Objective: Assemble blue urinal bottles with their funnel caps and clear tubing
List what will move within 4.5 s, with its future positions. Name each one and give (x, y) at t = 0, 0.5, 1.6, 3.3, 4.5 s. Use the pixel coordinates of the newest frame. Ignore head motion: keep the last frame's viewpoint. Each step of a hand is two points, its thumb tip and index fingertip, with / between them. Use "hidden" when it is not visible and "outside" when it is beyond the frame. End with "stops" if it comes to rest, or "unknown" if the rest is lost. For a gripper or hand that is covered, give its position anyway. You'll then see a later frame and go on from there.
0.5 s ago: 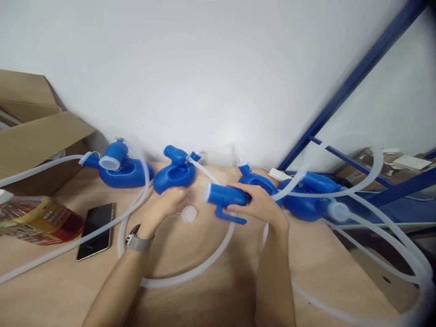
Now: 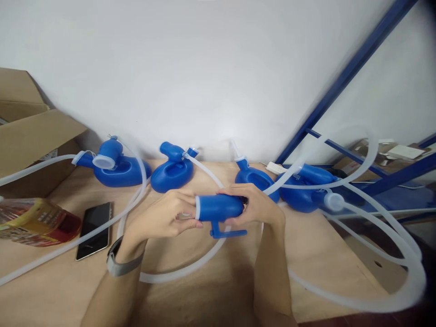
blue funnel cup with handle: (220, 209) (230, 186) (186, 178) (219, 203) (204, 202)
clear tubing with connector: (373, 145) outside hidden outside outside
white plastic ring: (198, 208) hidden (185, 209) stops
right hand: (226, 222)/(217, 195) (227, 197)/(231, 173) (230, 169)/(229, 189) (295, 168)/(281, 190) (263, 173)/(252, 177)

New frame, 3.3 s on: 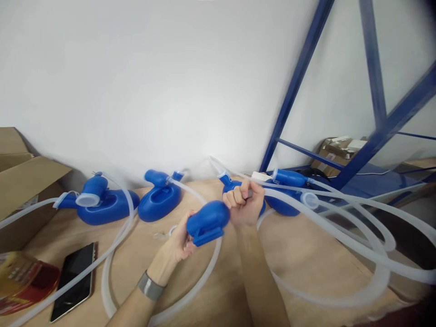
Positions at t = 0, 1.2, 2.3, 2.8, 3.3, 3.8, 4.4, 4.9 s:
blue funnel cup with handle: (208, 221) (194, 223) (192, 225) (192, 225) (192, 225) (192, 225) (184, 231) (179, 248)
clear tubing with connector: (381, 254) (385, 220) (384, 211) (370, 221) (371, 217) (359, 223) stops
white plastic ring: (223, 175) (223, 175) (223, 175) (219, 197) (214, 201) (151, 244) (169, 235) (166, 252)
left hand: (199, 204)/(196, 227) (197, 215)/(200, 206) (207, 175)/(205, 172) (217, 191)/(213, 188) (222, 201)/(209, 201) (156, 215)/(152, 231) (171, 228)/(178, 227) (158, 238)/(182, 227)
right hand: (250, 177)/(248, 198) (243, 183)/(236, 188) (248, 188)/(241, 194) (243, 190)/(242, 194) (245, 192)/(241, 197) (240, 213)/(258, 205) (188, 238)/(179, 226) (174, 262)/(174, 237)

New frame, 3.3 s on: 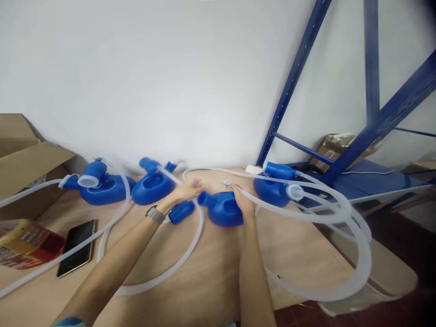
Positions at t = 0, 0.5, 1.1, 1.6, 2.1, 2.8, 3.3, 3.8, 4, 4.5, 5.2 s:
blue funnel cup with handle: (181, 212) (181, 212) (175, 215) (169, 229) (168, 230) (167, 233) (174, 213) stops
blue urinal bottle: (225, 208) (225, 208) (225, 208) (225, 208) (225, 208) (225, 208) (225, 208) (223, 203) (225, 203) (217, 217) (219, 221)
clear tubing with connector: (344, 207) (331, 218) stops
white plastic ring: (165, 218) (165, 218) (165, 218) (165, 218) (165, 218) (165, 218) (165, 218) (160, 219) (160, 223) (168, 206) (192, 197)
white plastic ring: (197, 186) (134, 222) (151, 217) (146, 229) (149, 230) (161, 221) (167, 216) stops
left hand: (209, 189)/(197, 188) (148, 199)/(143, 212) (161, 212)/(169, 212) (148, 218)/(172, 211) (147, 216)/(170, 210) (154, 225)/(169, 210) (161, 218)/(164, 212) (157, 227)/(160, 229) (154, 232)/(158, 229) (170, 208)/(168, 206) (185, 191)/(192, 188)
right hand: (233, 182)/(230, 187) (226, 202)/(246, 195) (177, 222)/(170, 211) (163, 241)/(165, 220) (165, 239)/(165, 220) (163, 243)/(165, 229) (171, 228)/(168, 210) (217, 192)/(223, 179) (216, 195)/(223, 185) (206, 209)/(215, 199) (205, 213)/(215, 203)

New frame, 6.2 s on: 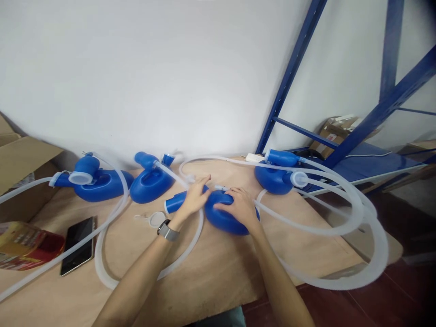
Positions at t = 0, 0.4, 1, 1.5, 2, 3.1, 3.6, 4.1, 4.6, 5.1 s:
blue funnel cup with handle: (175, 203) (175, 203) (175, 203) (175, 203) (175, 203) (170, 214) (165, 210) (163, 213) (166, 223) (162, 232)
blue urinal bottle: (228, 213) (229, 213) (229, 212) (227, 212) (226, 215) (225, 203) stops
white cap with tether: (157, 219) (157, 219) (157, 219) (157, 219) (157, 219) (150, 215) (145, 213) (147, 218) (148, 227) (154, 220)
white plastic ring: hidden hidden hidden (207, 185) (201, 192) (189, 184) stops
white plastic ring: (166, 207) (166, 207) (166, 207) (166, 207) (166, 207) (161, 214) (154, 212) (151, 217) hidden hidden
left hand: (210, 189)/(212, 175) (212, 191)/(208, 176) (210, 189)/(212, 177) (211, 189)/(213, 176) (209, 190)/(209, 179) (147, 206)/(153, 200) (145, 207)/(150, 205) (144, 208)/(156, 206) (149, 213)/(160, 209) unknown
right hand: (214, 204)/(223, 196) (215, 204)/(223, 195) (214, 205)/(223, 196) (215, 204)/(222, 196) (216, 205)/(223, 197) (173, 221)/(172, 203) (170, 220)/(165, 206) (170, 224)/(166, 218) (168, 236)/(168, 213) (170, 243)/(156, 230)

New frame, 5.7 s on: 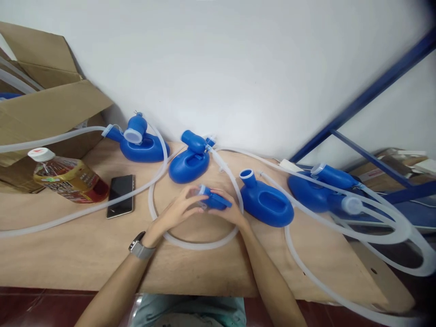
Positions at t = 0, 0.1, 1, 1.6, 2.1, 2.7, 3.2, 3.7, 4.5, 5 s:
blue funnel cup with handle: (215, 200) (214, 201) (205, 204) (215, 207) (217, 210) (217, 209) (215, 212) (216, 216) (215, 201) (226, 201)
white cap with tether: (202, 192) (200, 193) (194, 217) (199, 204) hidden hidden hidden (203, 219) (187, 206) (177, 198)
left hand: (204, 210)/(208, 200) (204, 210)/(206, 204) (205, 203)/(205, 191) (207, 208)/(208, 197) (204, 201)/(209, 206) (207, 204)/(207, 215) (207, 205)/(208, 204) (213, 206)/(213, 207) (207, 184)/(205, 178) (237, 158)/(235, 155)
right hand: (208, 212)/(209, 191) (207, 214)/(208, 194) (200, 219)/(206, 196) (205, 206)/(213, 194) (200, 209)/(212, 203) (212, 201)/(211, 203) (213, 203)/(213, 204) (216, 205)/(216, 207) (269, 186)/(268, 186) (265, 187)/(266, 188)

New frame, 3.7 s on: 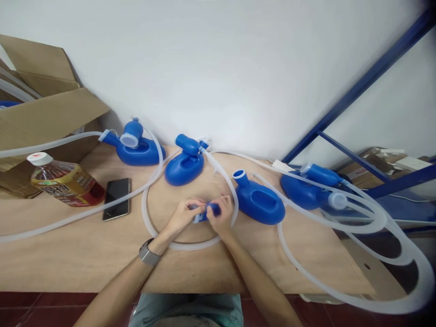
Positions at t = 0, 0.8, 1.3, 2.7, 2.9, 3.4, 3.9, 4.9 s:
blue funnel cup with handle: (206, 212) (206, 198) (213, 198) stops
clear tubing with connector: (381, 218) (381, 218) (383, 225) (393, 216) (386, 210) (383, 207) (383, 205) (378, 200)
white cap with tether: (197, 218) (182, 206) (173, 199) (173, 199) (173, 199) (173, 199) (173, 199) hidden
left hand: (207, 205)/(207, 206) (201, 185)/(200, 179) (230, 159)/(229, 157) (234, 159)/(231, 156) (244, 174)/(240, 165) (243, 173)/(240, 166) (241, 175)/(237, 165) (253, 174)/(248, 172)
right hand: (210, 204)/(210, 206) (260, 185)/(260, 185) (256, 186)/(258, 188) (254, 185)/(259, 184) (254, 186)/(259, 184) (255, 187)/(255, 187) (255, 188)/(257, 185) (244, 178)/(242, 182)

